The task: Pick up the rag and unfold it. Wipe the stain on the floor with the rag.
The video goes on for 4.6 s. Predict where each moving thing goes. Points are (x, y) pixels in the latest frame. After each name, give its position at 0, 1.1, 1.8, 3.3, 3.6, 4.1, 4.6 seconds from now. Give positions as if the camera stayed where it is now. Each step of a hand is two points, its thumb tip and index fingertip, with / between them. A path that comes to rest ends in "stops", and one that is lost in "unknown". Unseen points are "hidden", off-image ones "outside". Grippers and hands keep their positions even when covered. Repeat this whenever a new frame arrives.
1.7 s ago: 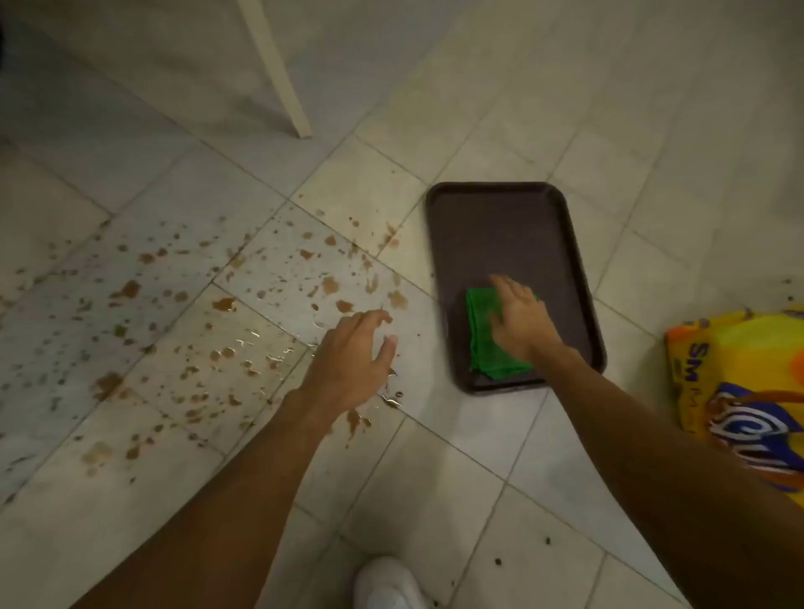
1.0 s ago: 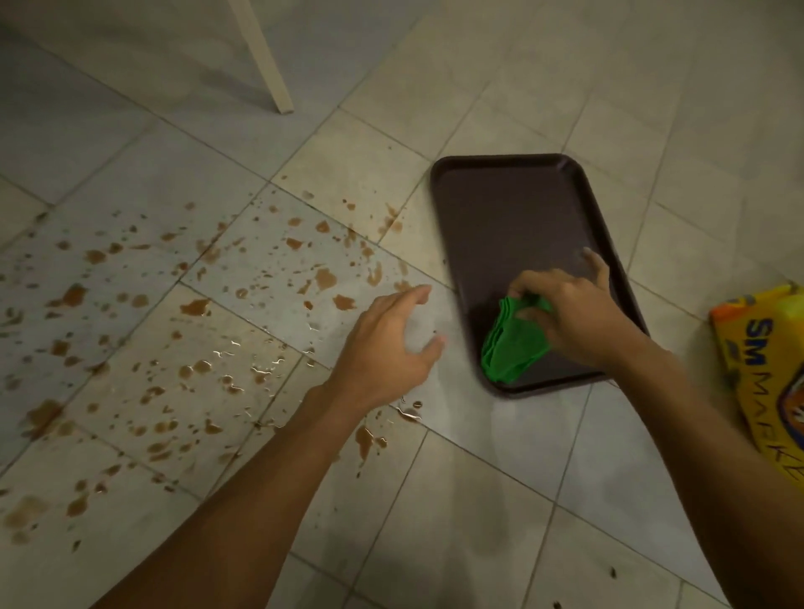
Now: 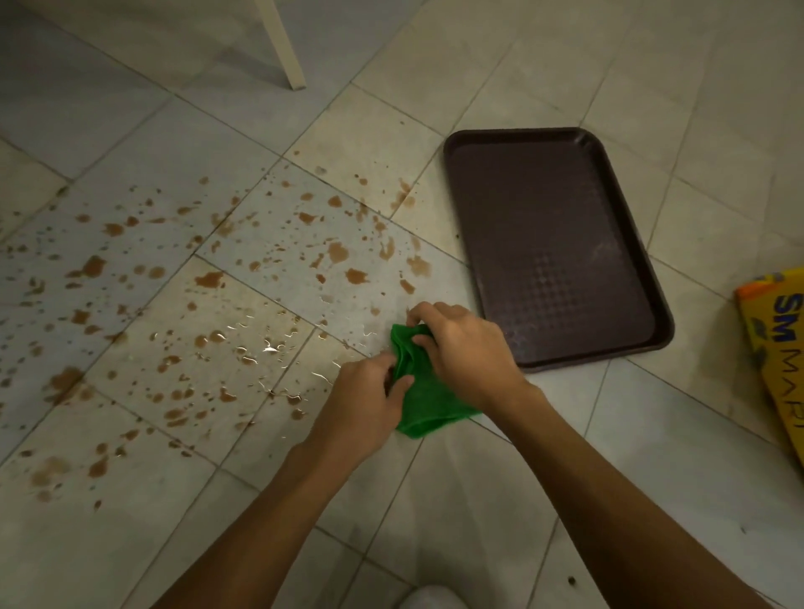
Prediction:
green rag: (430, 384) (436, 374) (425, 338) (434, 368) (407, 364) (413, 384) (421, 378)
left hand: (409, 374)/(403, 377) (299, 317)/(283, 278) stops
right hand: (415, 331)/(413, 317) (395, 386)/(406, 332) (389, 342)/(406, 294) (400, 378)/(401, 331) (373, 374)/(371, 326) (376, 397)/(378, 346) (382, 389)/(385, 339)

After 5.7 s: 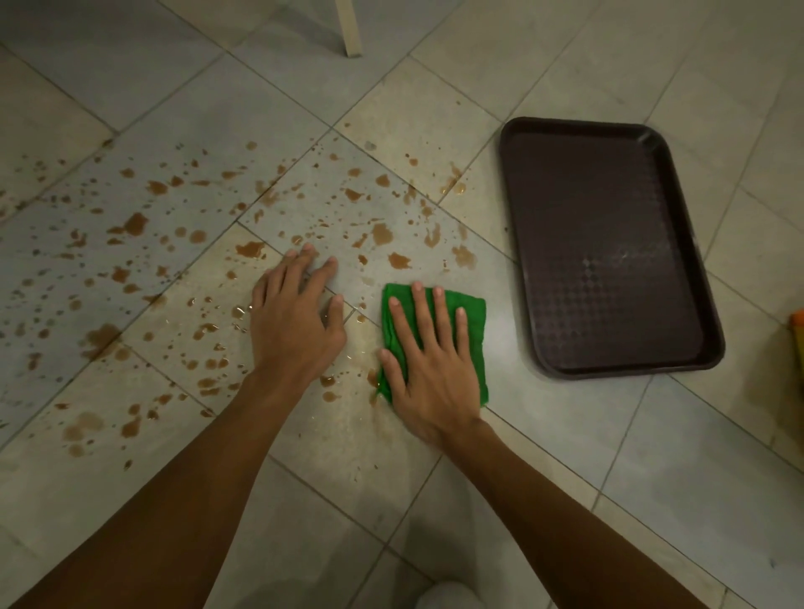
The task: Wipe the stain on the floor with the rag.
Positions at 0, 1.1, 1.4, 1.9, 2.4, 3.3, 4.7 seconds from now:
green rag: (433, 344) (416, 373) (412, 376) (397, 391) (407, 369) (421, 336) (410, 327)
left hand: (336, 298)/(324, 257) (326, 294)/(323, 253) (318, 293)/(312, 253) (303, 293)/(308, 253) (301, 291)/(306, 252) (309, 281)/(307, 240) (305, 282)/(305, 243)
right hand: (386, 349)/(401, 298) (371, 385)/(380, 330) (363, 378)/(377, 321) (348, 394)/(360, 335) (360, 368)/(374, 311) (377, 330)/(393, 279) (367, 322)/(379, 271)

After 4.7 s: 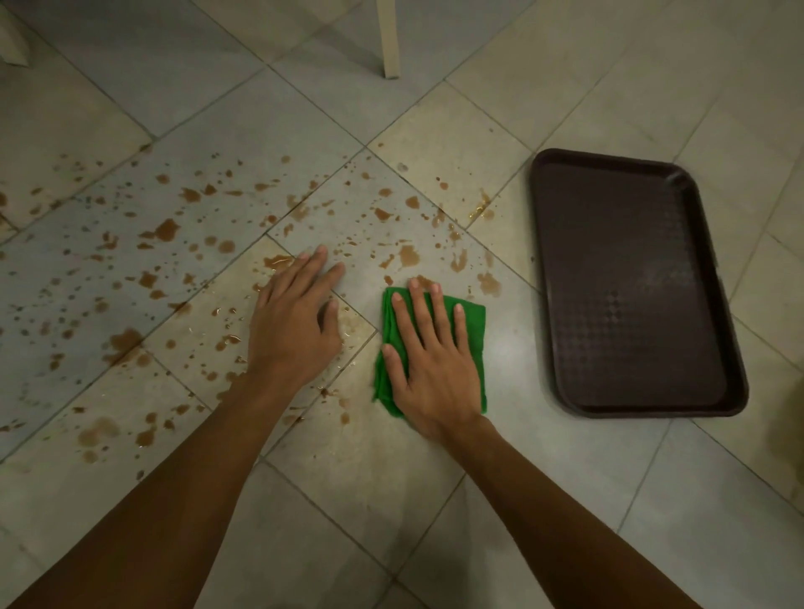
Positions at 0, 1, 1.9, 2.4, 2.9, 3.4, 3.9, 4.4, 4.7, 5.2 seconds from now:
green rag: (432, 352) (482, 355) (476, 346) (475, 357) (489, 353) (494, 344) (490, 332) (481, 325) (464, 338) (453, 347)
left hand: (330, 299)/(334, 260) (355, 273)/(340, 234) (354, 277)/(343, 238) (355, 276)/(343, 237) (355, 277)/(344, 237) (354, 277)/(344, 237) (358, 275)/(346, 236) (358, 269)/(344, 231) (353, 274)/(344, 229) (346, 271)/(342, 232)
right hand: (389, 343)/(405, 293) (444, 338)/(474, 296) (439, 336)/(458, 289) (438, 348)/(453, 299) (454, 342)/(477, 295) (462, 330)/(487, 287) (458, 319)/(481, 274) (443, 313)/(464, 269) (427, 336)/(441, 286) (418, 346)/(425, 296)

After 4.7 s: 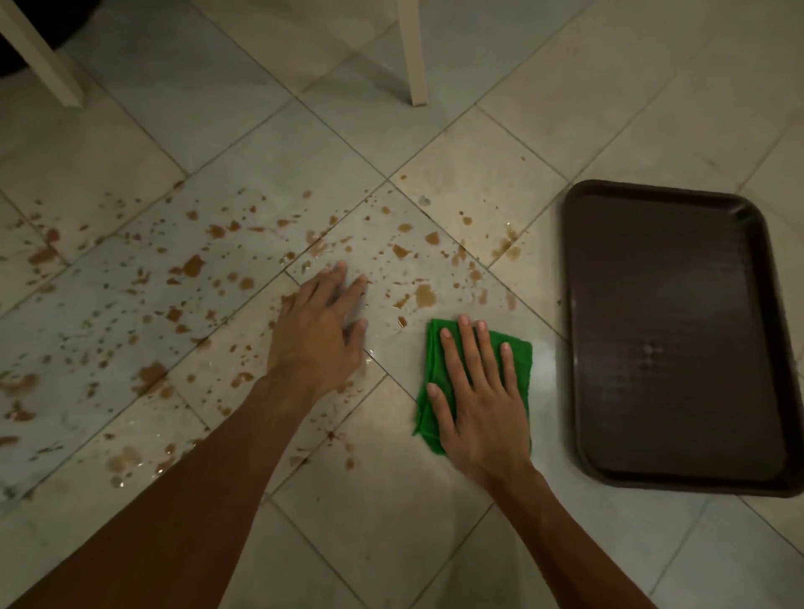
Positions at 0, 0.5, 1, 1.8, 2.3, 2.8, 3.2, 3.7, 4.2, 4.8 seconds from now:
green rag: (475, 388) (462, 398) (462, 395) (441, 367) (436, 367) (440, 360) (434, 339) (425, 341) (416, 336) (481, 336)
left hand: (364, 316)/(357, 269) (357, 313)/(356, 271) (362, 311)/(360, 273) (357, 313)/(355, 273) (347, 315)/(345, 273) (348, 315)/(346, 274) (345, 313)/(346, 273) (340, 313)/(345, 272) (336, 313)/(345, 272) (369, 300)/(368, 258)
right hand: (437, 383)/(455, 331) (426, 393)/(437, 341) (423, 387)/(433, 334) (398, 355)/(415, 305) (393, 356)/(411, 305) (399, 350)/(419, 299) (392, 327)/(412, 279) (383, 330)/(400, 282) (376, 325)/(393, 278) (444, 322)/(466, 275)

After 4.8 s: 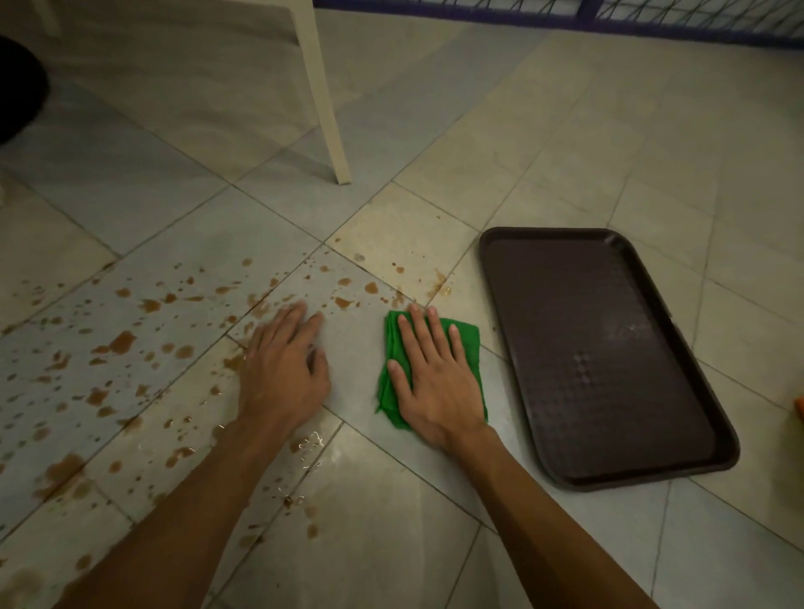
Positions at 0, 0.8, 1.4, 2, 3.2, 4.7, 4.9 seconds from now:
green rag: (432, 368) (446, 381) (448, 359) (424, 348) (445, 352) (421, 338) (402, 327)
left hand: (318, 350)/(313, 311) (319, 347)/(313, 313) (316, 349)/(312, 315) (316, 350)/(312, 316) (314, 331)/(306, 299) stops
right hand: (395, 359)/(408, 314) (412, 371)/(440, 337) (417, 352)/(442, 313) (390, 346)/(410, 303) (416, 353)/(434, 307) (386, 334)/(404, 293) (365, 325)/(382, 284)

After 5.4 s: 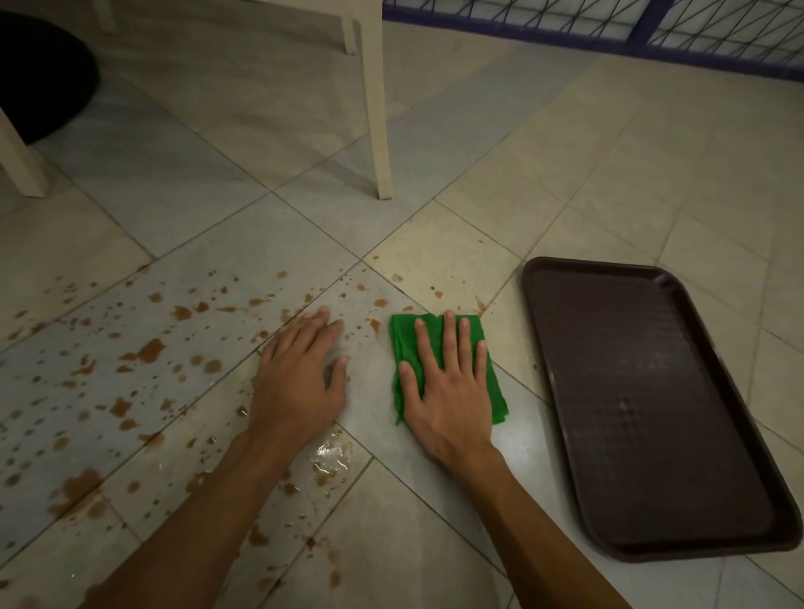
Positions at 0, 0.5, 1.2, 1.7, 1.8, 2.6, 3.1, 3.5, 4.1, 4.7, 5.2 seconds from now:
green rag: (446, 368) (423, 365) (433, 363) (416, 361) (406, 365) (475, 355) (480, 343) (459, 335) (478, 320) (451, 329) (431, 323)
left hand: (343, 359)/(336, 320) (334, 357)/(327, 320) (328, 356)/(324, 318) (315, 356)/(323, 322) (315, 357)/(323, 322) (343, 341)/(335, 304) (342, 340)/(334, 303) (342, 343)/(335, 305) (341, 340)/(333, 302) (320, 334)/(309, 292) (322, 334)/(311, 292)
right hand: (405, 362)/(426, 317) (384, 362)/(401, 317) (393, 355)/(407, 314) (375, 351)/(390, 311) (364, 365)/(373, 320) (436, 354)/(450, 309) (450, 338)/(456, 298) (428, 332)/(435, 291) (447, 312)/(460, 276) (417, 318)/(434, 282) (395, 315)/(409, 277)

